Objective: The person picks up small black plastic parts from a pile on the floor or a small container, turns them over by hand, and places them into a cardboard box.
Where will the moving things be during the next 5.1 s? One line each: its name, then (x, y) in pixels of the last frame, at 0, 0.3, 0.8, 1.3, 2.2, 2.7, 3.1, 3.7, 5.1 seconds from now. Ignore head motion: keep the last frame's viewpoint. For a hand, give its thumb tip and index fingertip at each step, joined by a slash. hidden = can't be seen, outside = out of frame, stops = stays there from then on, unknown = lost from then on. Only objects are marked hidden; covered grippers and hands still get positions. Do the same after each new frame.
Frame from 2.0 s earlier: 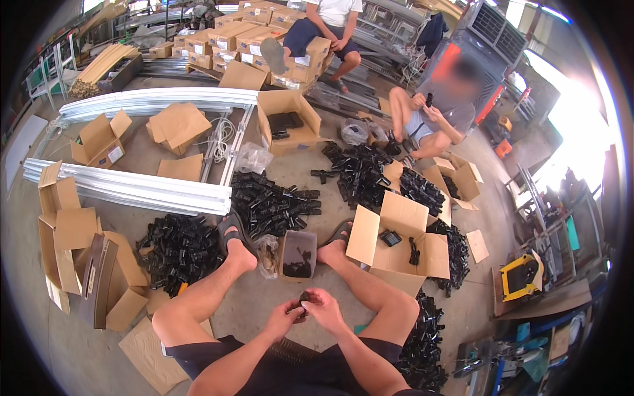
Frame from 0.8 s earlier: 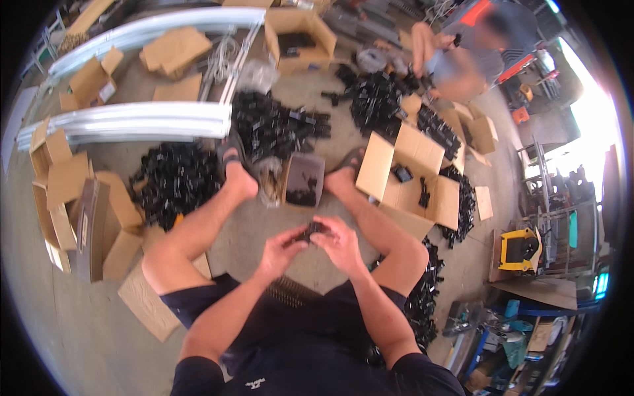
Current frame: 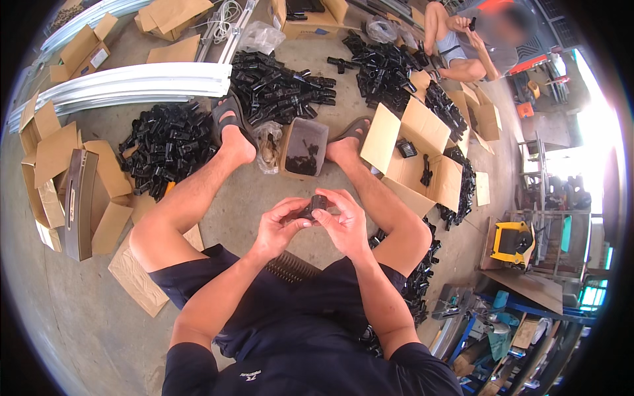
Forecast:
black plastic connector: (314, 206) (313, 206) (305, 204) (284, 188) (291, 183) (294, 188) (293, 182) (297, 185) (297, 186)
left hand: (309, 224)/(310, 202) (308, 224)/(309, 203) (302, 213)/(303, 199) (281, 199)/(267, 171) (286, 199)/(284, 164) (287, 201)/(291, 171) (289, 195)/(286, 182) stops
right hand: (314, 212)/(317, 191) (314, 210)/(316, 191) (311, 192)/(310, 188) (297, 159)/(298, 157) (301, 187)/(300, 180) (300, 196)/(299, 190) (312, 183)/(313, 162) (303, 186)/(306, 163) (304, 190)/(307, 166)

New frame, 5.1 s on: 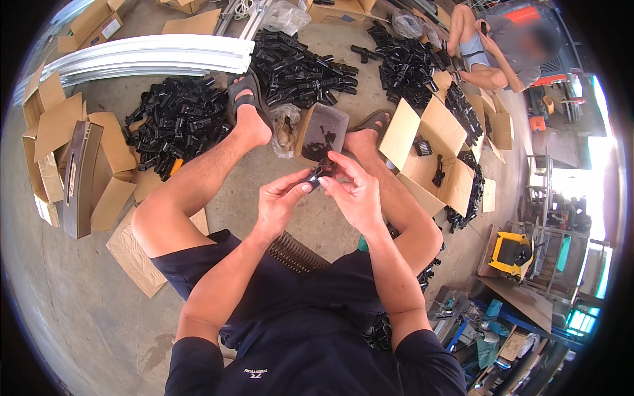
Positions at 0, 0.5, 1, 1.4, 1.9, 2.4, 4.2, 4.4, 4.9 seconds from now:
black plastic connector: (317, 174) (311, 171) (284, 165) (289, 169) (297, 163) (302, 169) (303, 127) stops
left hand: (307, 187)/(307, 170) (301, 181)/(304, 168) (274, 173)/(278, 168) (279, 176)/(284, 170) (286, 172)/(290, 165) (291, 177)/(295, 169) (287, 134)/(289, 131) stops
right hand: (324, 180)/(330, 155) (319, 170)/(322, 148) (289, 128)/(291, 127) (292, 126)/(294, 125) (327, 157)/(325, 152) (314, 175)/(313, 167) (315, 138)/(321, 133) (316, 128)/(323, 128) (308, 135)/(321, 129)

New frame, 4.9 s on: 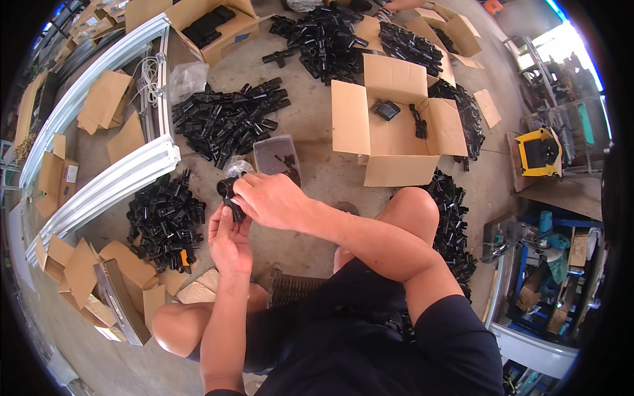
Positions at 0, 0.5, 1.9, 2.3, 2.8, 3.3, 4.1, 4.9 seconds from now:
black plastic connector: (230, 196) (236, 196) (237, 193) (237, 193) (239, 192) (234, 191) (235, 188) (246, 190)
left hand: (224, 211)/(224, 205) (229, 210)/(230, 206) (235, 203)/(236, 199) (234, 203)/(236, 196) (238, 203)/(238, 197) (232, 202)/(236, 197) (234, 201)/(236, 198) (244, 203)/(242, 199)
right hand: (236, 206)/(244, 192) (239, 204)/(253, 194) (243, 193)/(250, 188) (243, 195)/(254, 190) (245, 193)/(255, 188) (250, 194)/(247, 188) (248, 193)/(248, 184) (250, 190)/(258, 187)

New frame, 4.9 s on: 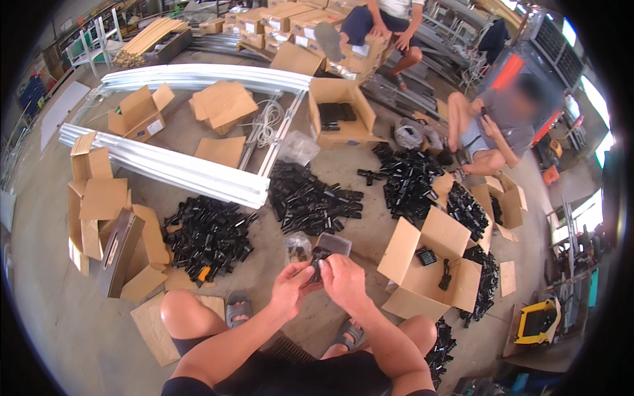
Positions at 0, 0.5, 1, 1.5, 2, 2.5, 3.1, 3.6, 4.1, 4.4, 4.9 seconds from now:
black plastic connector: (318, 261) (317, 263) (317, 265) (319, 264) (320, 265) (318, 264) (317, 259) (314, 259) (302, 260) hidden hidden
left hand: (310, 269)/(309, 265) (305, 267)/(308, 266) (306, 267)/(310, 266) (307, 269)/(312, 265) (310, 269)/(313, 265) (309, 270)/(311, 265) (308, 270)/(307, 262) (307, 270)/(306, 264) (297, 265)/(293, 261) (262, 251)/(263, 247) (316, 281)/(329, 274)
right hand: (323, 263)/(329, 265) (311, 283)/(319, 246) (311, 284)/(318, 249) (316, 281)/(320, 247) (318, 281)/(322, 248) (315, 280)/(321, 247) (325, 264)/(330, 262) (323, 266)/(327, 263) (321, 267)/(327, 270) (318, 271)/(324, 270) (298, 310)/(289, 280)

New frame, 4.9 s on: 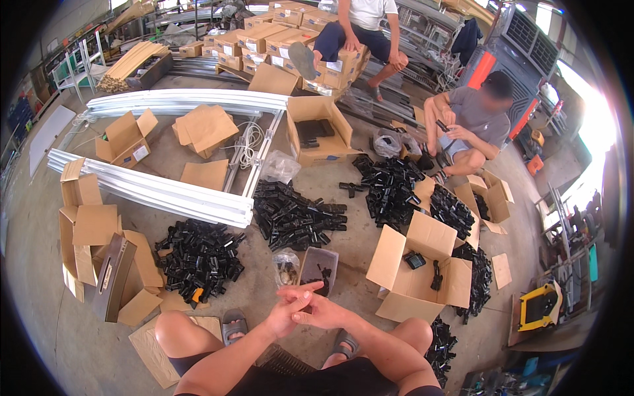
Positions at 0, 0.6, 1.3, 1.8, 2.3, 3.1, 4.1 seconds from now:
left hand: (306, 292)/(319, 285) (312, 293)/(323, 289) (310, 292)/(324, 295) (312, 292)/(324, 298) (314, 295)/(325, 297) (312, 293)/(324, 299) (317, 300)/(323, 292)
right hand: (292, 320)/(281, 293) (293, 347)/(280, 299) (287, 339)/(276, 297) (297, 347)/(281, 300) (299, 351)/(283, 302) (301, 354)/(284, 301) (289, 329)/(279, 300)

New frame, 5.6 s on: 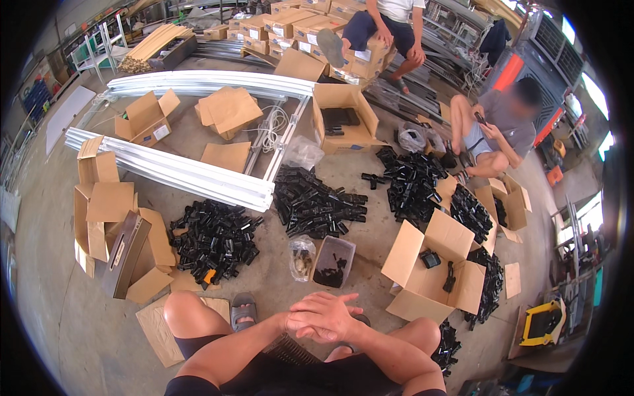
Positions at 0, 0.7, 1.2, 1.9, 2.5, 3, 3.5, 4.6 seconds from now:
left hand: (343, 315)/(350, 293) (343, 312)/(349, 294) (340, 313)/(347, 298) (339, 312)/(343, 300) (341, 342)/(345, 316) (329, 345)/(335, 319) (332, 361)/(339, 338) (308, 335)/(311, 315)
right hand: (302, 338)/(293, 316) (306, 336)/(292, 315) (300, 331)/(297, 310) (323, 317)/(307, 280) unknown

